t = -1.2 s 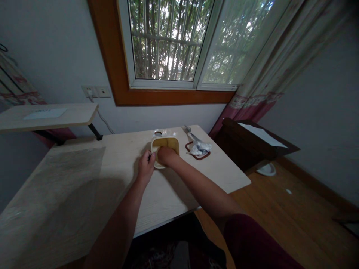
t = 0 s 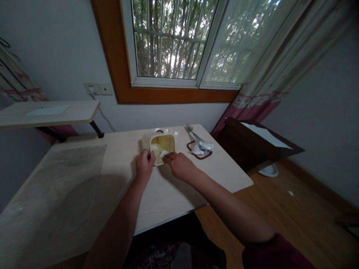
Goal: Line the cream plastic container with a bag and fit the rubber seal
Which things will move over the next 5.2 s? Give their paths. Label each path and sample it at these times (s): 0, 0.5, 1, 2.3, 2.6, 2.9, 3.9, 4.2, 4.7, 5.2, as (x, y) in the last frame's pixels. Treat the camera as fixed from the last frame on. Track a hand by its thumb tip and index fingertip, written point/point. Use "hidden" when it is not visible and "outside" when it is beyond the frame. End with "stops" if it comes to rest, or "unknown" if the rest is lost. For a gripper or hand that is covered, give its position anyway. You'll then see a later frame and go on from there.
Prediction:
cream plastic container: (162, 148) (163, 149) (162, 148) (163, 148) (160, 147) (159, 147) (154, 146) (150, 144) stops
white tissue: (164, 154) (160, 150) hidden (158, 150) hidden hidden (179, 159) (183, 155) (192, 142) (192, 144)
left hand: (152, 153)/(150, 158) (155, 155)/(152, 161) (155, 154)/(151, 161) (155, 155)/(152, 161) (152, 153)/(149, 159) (150, 152)/(147, 158) (143, 149)/(141, 156) (139, 147)/(138, 154) stops
right hand: (170, 164)/(164, 160) (160, 159)/(162, 159) (156, 156)/(158, 156) (156, 158)/(159, 158) (152, 156)/(156, 157) (153, 160)/(154, 162) (174, 161)/(174, 158) (184, 154)/(185, 151) (192, 141)/(192, 139) (191, 143)/(192, 144)

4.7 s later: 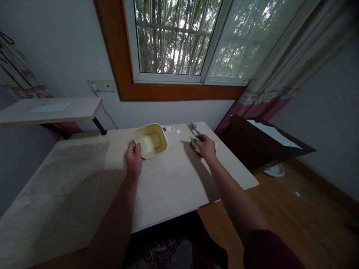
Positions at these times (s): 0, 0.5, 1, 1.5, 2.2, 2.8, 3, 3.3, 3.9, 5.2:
cream plastic container: (151, 140) (151, 141) (151, 140) (148, 141) (142, 144) stops
left hand: (139, 145)/(138, 151) (138, 144)/(137, 152) (138, 144)/(137, 151) (135, 140)/(134, 147) (126, 136)/(127, 145) (97, 166)/(91, 158) (98, 170)/(92, 161) (98, 175)/(93, 166) (97, 184)/(94, 173) (91, 150)/(93, 150)
right hand: (195, 139)/(195, 137) (194, 141)/(195, 142) (192, 144)/(193, 146) (172, 154)/(170, 141) (153, 161)/(154, 146) (158, 163)/(155, 150) (158, 163)/(155, 151) (159, 162)/(155, 152) (159, 162)/(155, 152) (162, 159)/(158, 150)

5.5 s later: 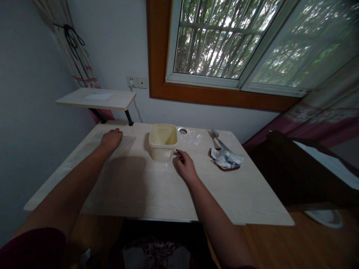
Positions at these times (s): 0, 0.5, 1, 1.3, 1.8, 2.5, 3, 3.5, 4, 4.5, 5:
clear plastic bag: (98, 164) (101, 161) (100, 160) (105, 164) (111, 168) (114, 168) (113, 170) (113, 169) (112, 170) stops
left hand: (121, 137)/(121, 137) (125, 139)/(126, 138) (134, 147)/(135, 146) (137, 155)/(140, 154) (142, 170)/(145, 169) (138, 166)/(141, 162) (147, 159)/(143, 163) (142, 161)/(143, 161) (145, 164)/(143, 162) (144, 161)/(141, 160) (143, 167)/(141, 162)
right hand: (178, 160)/(176, 150) (172, 166)/(166, 162) (165, 169)/(160, 159) (163, 169)/(159, 165) (149, 162)/(147, 167) (151, 165)/(151, 167) (149, 167)/(150, 166) stops

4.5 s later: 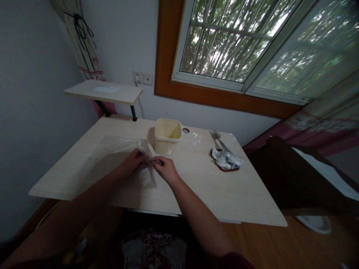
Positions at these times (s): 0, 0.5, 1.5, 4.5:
clear plastic bag: (118, 162) (117, 162) (117, 162) (169, 160)
left hand: (148, 156)/(144, 155) (146, 162)/(144, 157) (150, 160)/(147, 162) (145, 161)/(146, 160)
right hand: (153, 163)/(152, 161) (153, 163)/(152, 162) (154, 161)/(153, 160) (196, 148)/(197, 149)

